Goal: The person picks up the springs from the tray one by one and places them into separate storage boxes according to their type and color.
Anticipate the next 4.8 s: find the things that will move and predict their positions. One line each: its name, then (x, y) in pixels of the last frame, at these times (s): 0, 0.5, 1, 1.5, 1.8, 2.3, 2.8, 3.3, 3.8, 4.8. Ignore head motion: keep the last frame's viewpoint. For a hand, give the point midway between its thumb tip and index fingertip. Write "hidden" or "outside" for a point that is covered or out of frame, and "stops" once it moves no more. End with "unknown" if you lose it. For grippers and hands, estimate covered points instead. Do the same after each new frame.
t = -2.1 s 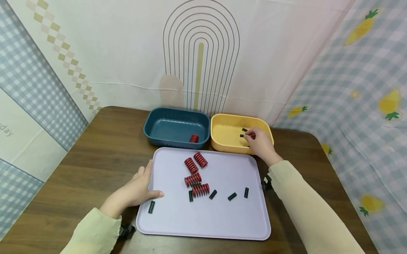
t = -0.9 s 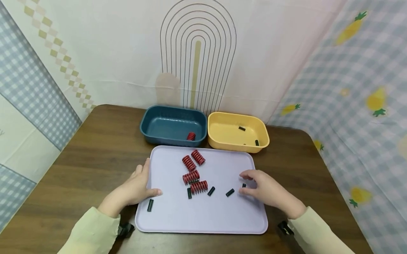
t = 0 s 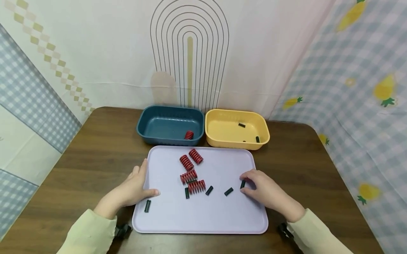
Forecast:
small dark green spring: (243, 184) (243, 184) (242, 181) (239, 181) (238, 181) (238, 177) (239, 170) (236, 169) (234, 164) (237, 134)
right hand: (242, 185) (242, 184) (240, 183) (238, 183) (238, 182) (238, 178) (240, 171) (237, 170) (235, 166) (236, 134)

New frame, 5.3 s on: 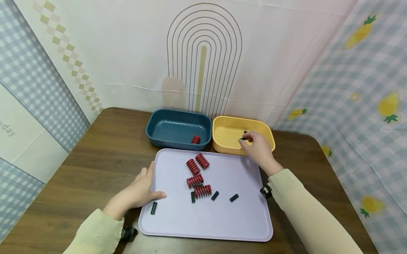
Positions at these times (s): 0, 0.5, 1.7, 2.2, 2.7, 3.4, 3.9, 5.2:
small dark green spring: (244, 139) (242, 148) (242, 148) (242, 148) (242, 148) (242, 148) hidden hidden
small dark green spring: (234, 198) (234, 198) (234, 198) (234, 200) (233, 200) (233, 199) (238, 187) (250, 148)
right hand: (242, 139) (242, 140) (237, 197) (237, 199) (237, 199) (237, 199) (243, 189) (255, 149)

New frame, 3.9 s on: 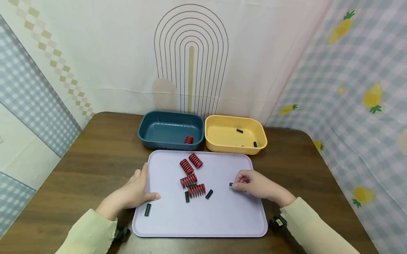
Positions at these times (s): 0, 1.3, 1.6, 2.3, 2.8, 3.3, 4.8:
small dark green spring: (232, 184) (242, 145) (245, 136) (241, 138) (240, 141) (240, 144) (240, 144)
left hand: (154, 180) (155, 179) (155, 179) (155, 179) (154, 179) (154, 179) (186, 178)
right hand: (236, 186) (247, 146) (249, 137) (245, 138) (245, 137) (263, 152) (255, 174)

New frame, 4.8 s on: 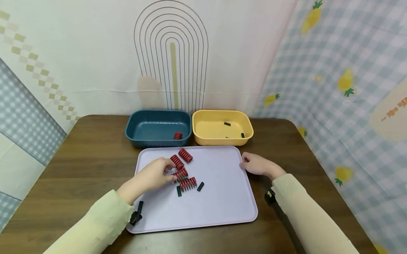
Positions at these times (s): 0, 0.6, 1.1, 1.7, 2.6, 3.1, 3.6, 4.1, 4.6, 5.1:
large red spring: (180, 174) (180, 176) (179, 175) (189, 155) (161, 129) (152, 131) (155, 134) stops
left hand: (178, 173) (180, 178) (180, 177) (192, 160) (166, 132) (155, 132) (155, 134) (155, 135) (174, 155) (181, 170)

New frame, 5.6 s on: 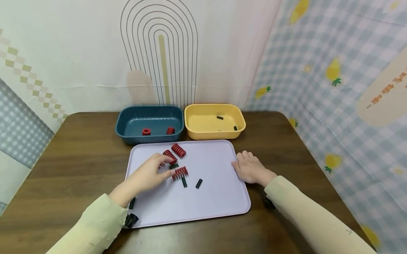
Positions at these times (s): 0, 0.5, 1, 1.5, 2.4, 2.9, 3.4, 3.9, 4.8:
large red spring: (180, 173) (179, 171) (179, 170) (179, 172) (174, 152) (161, 126) (153, 124) (154, 122) (156, 131)
left hand: (175, 166) (178, 171) (178, 171) (179, 173) (177, 153) (164, 129) (157, 126) (157, 123) (159, 129)

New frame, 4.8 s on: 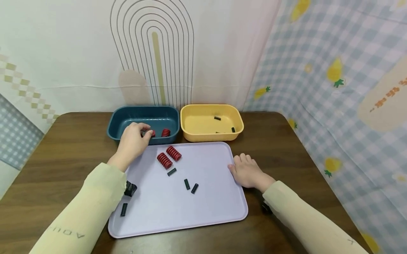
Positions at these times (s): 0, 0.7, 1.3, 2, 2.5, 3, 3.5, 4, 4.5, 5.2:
large red spring: (165, 160) (165, 160) (163, 161) (165, 159) (166, 158) (163, 157) (156, 145) (144, 136) (137, 131) (125, 119)
left hand: (154, 131) (166, 155) (167, 159) (170, 158) (170, 158) (168, 156) (159, 143) (147, 134) (140, 129) (128, 117)

